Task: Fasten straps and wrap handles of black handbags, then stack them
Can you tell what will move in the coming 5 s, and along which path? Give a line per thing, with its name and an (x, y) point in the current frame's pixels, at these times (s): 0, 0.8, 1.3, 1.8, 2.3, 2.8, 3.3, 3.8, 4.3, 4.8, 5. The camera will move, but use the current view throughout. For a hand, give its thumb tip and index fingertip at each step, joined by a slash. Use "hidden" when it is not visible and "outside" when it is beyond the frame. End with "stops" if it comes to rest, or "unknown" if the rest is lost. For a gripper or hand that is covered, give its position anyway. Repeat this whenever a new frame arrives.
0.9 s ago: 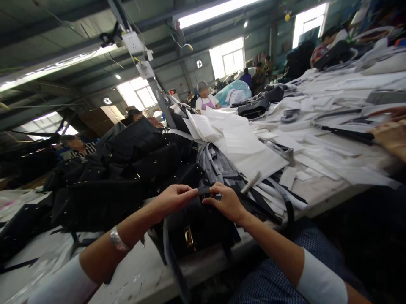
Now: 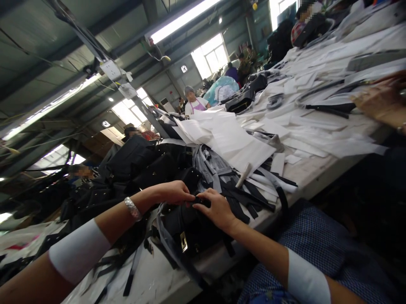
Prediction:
black handbag with gold clasp: (193, 226) (192, 232) (196, 229) (194, 228) (191, 227) (194, 225) (197, 226) (198, 226) (200, 230) (205, 226) (207, 224)
black strap in clear plastic sleeve: (170, 249) (179, 254) (181, 260) (182, 264) (179, 262) (184, 264) (187, 268) (189, 263) (192, 263) (197, 261) (198, 263)
left hand: (199, 201)/(188, 207) (202, 203)/(190, 212) (196, 199)/(195, 201) (196, 204)/(200, 202) (204, 210)/(203, 204) (200, 214)/(199, 210) (200, 215)/(199, 210) (199, 212)/(194, 211) (202, 215)/(201, 219) (205, 212)/(202, 216) (203, 212)/(201, 216)
right hand: (194, 206)/(196, 199) (193, 213)/(195, 204) (199, 209)/(198, 204) (200, 209)/(200, 208) (203, 206)/(203, 211) (233, 204)/(232, 206) (243, 207)/(241, 210) (204, 213)/(203, 210) (205, 214)/(205, 214) (207, 213)/(208, 214) (222, 194)/(221, 196)

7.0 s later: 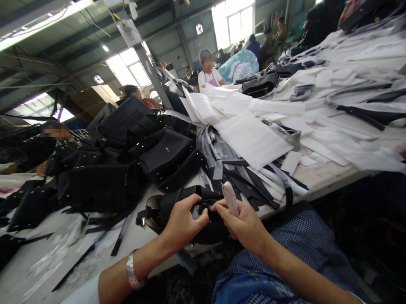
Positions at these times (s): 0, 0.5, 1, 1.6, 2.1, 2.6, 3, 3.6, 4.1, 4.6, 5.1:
black handbag with gold clasp: (193, 217) (194, 218) (198, 217) (189, 216) (189, 216) (189, 216) (189, 216) (189, 216) (167, 232) (181, 224) (189, 222)
black strap in clear plastic sleeve: (186, 259) (183, 256) (180, 253) (203, 229) (220, 206) (217, 210) (198, 201) (212, 182) (189, 197) (194, 195) (215, 179)
white-handled hand tool: (230, 198) (230, 214) (239, 175) (212, 167) (212, 167) (212, 167) (212, 167) (212, 167) (212, 167) (212, 167) hidden
left hand: (206, 208)/(206, 209) (208, 212)/(208, 214) (207, 200)/(206, 203) (206, 186)/(202, 163) (188, 272)/(196, 279) (174, 281)/(171, 289) (142, 253)/(154, 239) (138, 226)/(142, 217) (113, 203)/(103, 197) (133, 192)/(138, 177) (176, 190)/(179, 179)
right hand: (216, 205)/(212, 211) (217, 216)/(214, 223) (223, 181)/(221, 187) (192, 232)/(193, 243) (247, 167)/(248, 186) (222, 215)/(233, 219) (169, 257)/(182, 249) (202, 182)/(205, 174) (183, 200)/(187, 204) (184, 196)/(186, 198) (167, 189)/(167, 167)

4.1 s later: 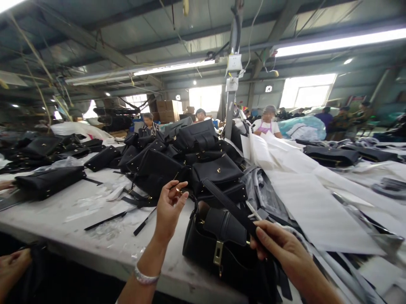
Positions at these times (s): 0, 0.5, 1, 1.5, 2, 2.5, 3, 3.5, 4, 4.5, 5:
black handbag with gold clasp: (225, 249) (228, 250) (235, 255) (246, 273) (256, 265) (255, 264) (251, 272) (252, 273) (252, 274) (251, 269) (252, 274)
black strap in clear plastic sleeve: (257, 230) (258, 230) (290, 228) (296, 196) (291, 208) (293, 203) (287, 204) (289, 204) (289, 203) (293, 203) (293, 207)
left hand: (188, 192)/(180, 183) (205, 193)/(207, 182) (239, 214)/(244, 205) (274, 233)/(269, 228) (277, 227)/(276, 228) (276, 229)/(278, 216) (274, 223)/(274, 208) (274, 222)/(272, 206) (274, 227)/(273, 209) (272, 224)/(271, 221) (251, 238)/(251, 217)
right hand: (254, 229)/(248, 234) (250, 225)/(241, 228) (231, 208)/(237, 189) (316, 181)/(282, 174) (323, 216)/(307, 203) (290, 216)/(274, 217) (281, 218)/(272, 225) (281, 218)/(270, 222) (280, 219)/(269, 223) (295, 221)/(286, 216) outside

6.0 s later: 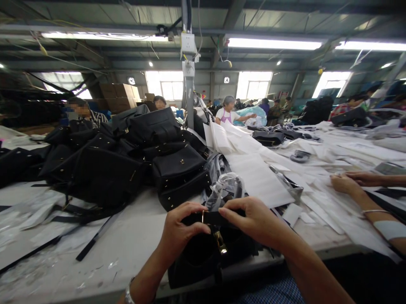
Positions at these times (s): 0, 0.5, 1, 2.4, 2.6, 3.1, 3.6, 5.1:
black handbag with gold clasp: (213, 252) (217, 240) (210, 250) (219, 248) (208, 248) (208, 251) (210, 256) (203, 243)
black strap in clear plastic sleeve: (226, 187) (229, 184) (227, 183) (226, 187) (220, 189) (219, 193) (220, 193) (231, 181)
left hand: (211, 227)/(207, 214) (202, 223)/(198, 205) (145, 212)/(137, 210) (192, 226)/(188, 214) (197, 226)/(194, 214) (201, 236)/(199, 223) (199, 233)/(198, 221) (186, 211)/(189, 205)
right hand: (220, 211)/(222, 223) (208, 231)/(202, 214) (211, 218)/(209, 204) (251, 177)/(244, 187) (212, 213)/(221, 229) (208, 224)/(216, 238) (206, 224)/(215, 232) (204, 202)/(195, 184)

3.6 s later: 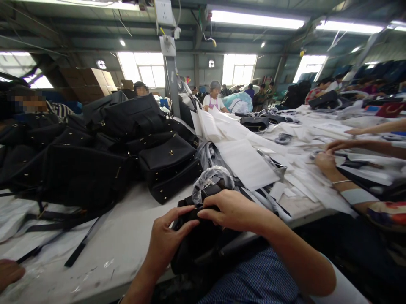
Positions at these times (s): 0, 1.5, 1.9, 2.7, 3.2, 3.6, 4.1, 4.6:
black handbag with gold clasp: (206, 239) (198, 229) (210, 228) (216, 223) (213, 230) (210, 234) (209, 235) (211, 228)
black strap in clear plastic sleeve: (212, 179) (223, 166) (227, 166) (233, 166) (229, 165) (227, 164) (227, 163) (220, 159)
left hand: (194, 220)/(192, 209) (178, 201)/(181, 194) (193, 199)/(196, 202) (202, 195)/(207, 203) (200, 189)/(198, 199) (204, 193)/(204, 195) (208, 191)/(205, 193) (194, 171)/(198, 163)
right hand: (200, 211)/(209, 217) (197, 190)/(186, 173) (223, 172)/(213, 173) (241, 152)/(230, 154) (225, 166)/(214, 174) (220, 179)/(206, 187) (207, 190)/(198, 182) (190, 202)/(179, 204)

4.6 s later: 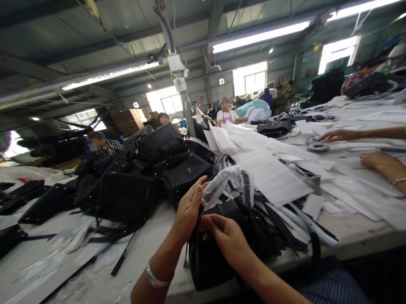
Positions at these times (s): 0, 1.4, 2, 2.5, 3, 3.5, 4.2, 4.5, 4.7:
black handbag with gold clasp: (225, 245) (231, 247) (234, 247) (226, 247) (223, 239) (216, 235) (226, 220) (238, 230) (243, 230)
black strap in clear plastic sleeve: (228, 176) (237, 174) (236, 173) (233, 176) (223, 172) (201, 159) (171, 203) (185, 199) (189, 201)
left hand: (204, 189)/(209, 181) (212, 201)/(218, 200) (207, 209)/(212, 206) (211, 212)/(213, 198) (200, 208)/(200, 199) (194, 221)/(191, 215) (237, 210)/(229, 214) (246, 221)/(236, 212) (246, 218)/(236, 212)
right hand: (204, 218)/(195, 220) (207, 217)/(203, 225) (208, 215)/(202, 222) (207, 227)/(206, 213) (239, 257)/(236, 259) (234, 210)/(232, 211) (247, 231)/(243, 225) (254, 233)/(249, 234) (254, 230)/(252, 229)

